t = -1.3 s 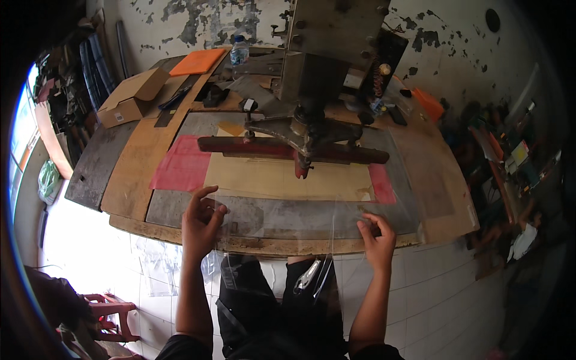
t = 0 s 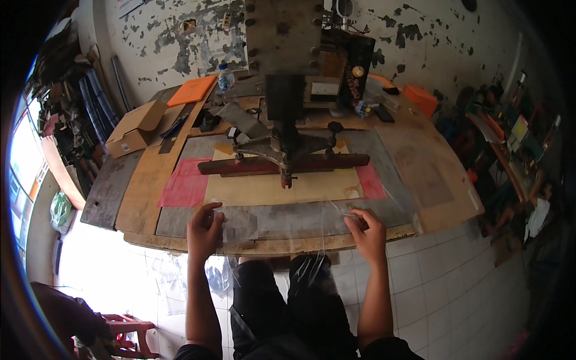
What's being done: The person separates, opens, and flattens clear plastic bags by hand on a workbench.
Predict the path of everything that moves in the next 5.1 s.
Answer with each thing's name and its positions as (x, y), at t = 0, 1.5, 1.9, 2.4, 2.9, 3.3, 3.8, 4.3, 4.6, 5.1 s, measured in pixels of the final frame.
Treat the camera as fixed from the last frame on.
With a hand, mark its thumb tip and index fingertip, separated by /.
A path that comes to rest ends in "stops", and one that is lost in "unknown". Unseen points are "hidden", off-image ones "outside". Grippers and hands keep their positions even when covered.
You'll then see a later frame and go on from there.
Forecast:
clear plastic bag: (286, 236) (293, 237) (292, 233) (291, 230) (294, 226) (296, 224) (291, 224) stops
left hand: (220, 216)/(219, 207) (217, 218)/(216, 209) (216, 221)/(215, 212) (216, 221)/(215, 213) (213, 213)/(210, 203) (230, 215)/(223, 195) (221, 214)/(213, 196) (225, 212)/(219, 196) (225, 213)/(218, 197) (225, 211)/(209, 189)

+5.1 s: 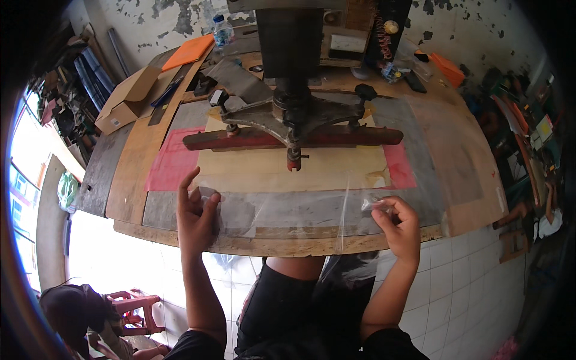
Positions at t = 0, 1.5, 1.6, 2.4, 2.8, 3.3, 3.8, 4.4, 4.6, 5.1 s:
clear plastic bag: (297, 216) (270, 79) (272, 83) (295, 160) (331, 207) (289, 200) (286, 200) (287, 201) (286, 204) (300, 240)
left hand: (216, 197)/(198, 170) (110, 33)/(104, 12) (114, 36)/(107, 12) (149, 56)/(141, 18) (294, 195)/(288, 147) (239, 159)/(242, 129) (246, 143)/(261, 102) (255, 142)/(268, 103) (260, 141)/(274, 104) (302, 184)/(370, 153)
right hand: (373, 212)/(376, 205) (436, 58)/(432, 2) (427, 64)/(422, 8) (398, 121)/(390, 65) (378, 99)/(371, 88) (338, 124)/(336, 114) (334, 124)/(335, 117) (334, 123)/(335, 118) (331, 120)/(334, 116) (328, 132)/(327, 117)

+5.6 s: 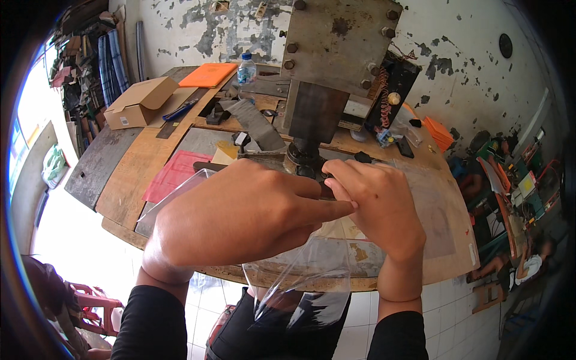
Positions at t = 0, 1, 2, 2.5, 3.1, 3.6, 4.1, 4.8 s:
left hand: (309, 221)/(354, 207) (309, 227)/(356, 205) (306, 229)/(344, 213) (306, 230)/(345, 213) (303, 231)/(344, 214) (307, 230)/(353, 212) (305, 231)/(346, 215) (307, 230)/(342, 216)
right hand: (335, 184)/(341, 180) (333, 193)/(331, 179) (331, 200)/(329, 183) (332, 202)/(329, 185) (330, 200)/(329, 185) (332, 201)/(330, 188) (332, 203)/(332, 196) (336, 208)/(318, 189)

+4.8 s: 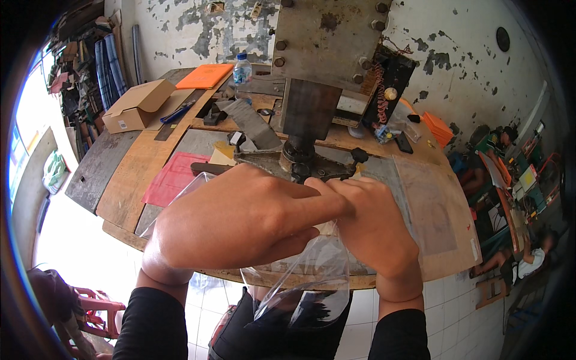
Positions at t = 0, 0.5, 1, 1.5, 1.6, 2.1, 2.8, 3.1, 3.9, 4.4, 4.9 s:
clear plastic bag: (297, 270) (297, 270) (296, 270) (305, 236) (307, 236) (311, 226) (309, 221) (310, 230) (313, 193) (298, 190) (308, 198)
left hand: (302, 227)/(337, 212) (300, 226)/(333, 211) (307, 225)/(338, 207) (320, 172)/(318, 131) (322, 171)/(320, 128) (310, 155)/(310, 136) (294, 158)/(291, 151) (304, 161)/(295, 162) (249, 121)/(249, 114) (226, 97)/(228, 70) (281, 111)/(279, 64)
right hand: (332, 205)/(313, 186) (330, 206)/(311, 187) (320, 203)/(316, 188) (340, 171)/(340, 158) (342, 174)/(340, 160) (356, 161)/(347, 160) (375, 173)/(370, 169) (357, 175)/(359, 163) (421, 142)/(419, 145) (407, 155)/(408, 159) (383, 172)/(382, 131)

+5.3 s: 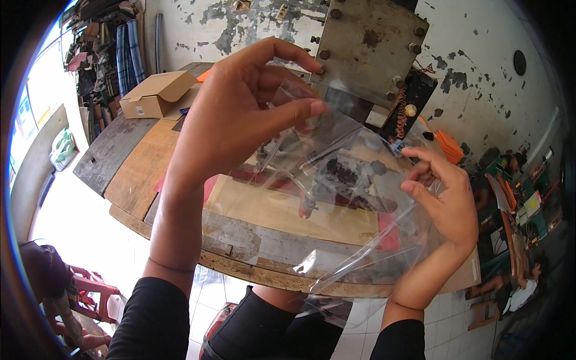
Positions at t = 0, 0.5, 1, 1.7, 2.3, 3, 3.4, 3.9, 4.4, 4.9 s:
clear plastic bag: (333, 200) (330, 198) (326, 195) (323, 196) (349, 225) (346, 225) (342, 226) (334, 222) (334, 212) (317, 244)
left hand: (318, 108)/(310, 71) (310, 99)/(295, 66) (293, 71)/(281, 61) (278, 61)/(271, 55) (343, 163)/(346, 140) (340, 151)/(323, 153) (336, 147)/(319, 155) (328, 135)/(303, 146) (313, 117)/(300, 111) (341, 313)/(342, 287)
right hand: (406, 187)/(408, 152) (407, 190)/(410, 157) (414, 189)/(420, 165) (424, 184)/(425, 177) (424, 183)/(420, 184) (426, 185)/(423, 188) (428, 184)/(424, 189) (430, 181)/(425, 184) (409, 188)/(403, 170) (370, 239)/(367, 222)

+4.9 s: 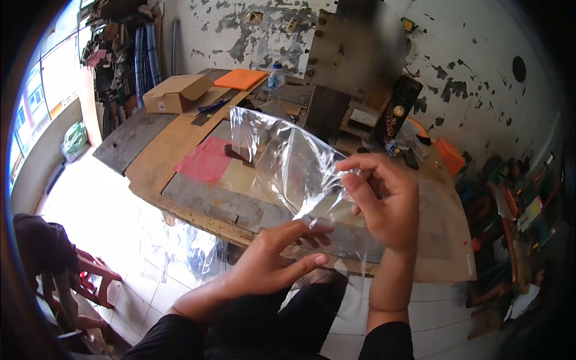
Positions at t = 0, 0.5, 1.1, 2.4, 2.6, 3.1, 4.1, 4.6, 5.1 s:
clear plastic bag: (301, 184) (235, 228) (172, 264) (248, 292) (272, 277) (287, 263) (283, 267) (283, 274) (294, 261)
left hand: (323, 257)/(325, 234) (232, 301)/(246, 279) (61, 236)/(67, 220) (240, 252)/(235, 251) (291, 263)/(291, 261) (311, 272)/(312, 264) (315, 272)/(320, 261) (305, 268)/(302, 254) (250, 242)/(242, 236)
right hand: (340, 181)/(339, 172) (281, 270)/(279, 241) (271, 292)/(268, 303) (325, 317)/(322, 322) (335, 317)/(334, 321) (351, 317)/(353, 314) (321, 273)/(329, 258) (331, 261)/(332, 255) (371, 243)/(369, 242)

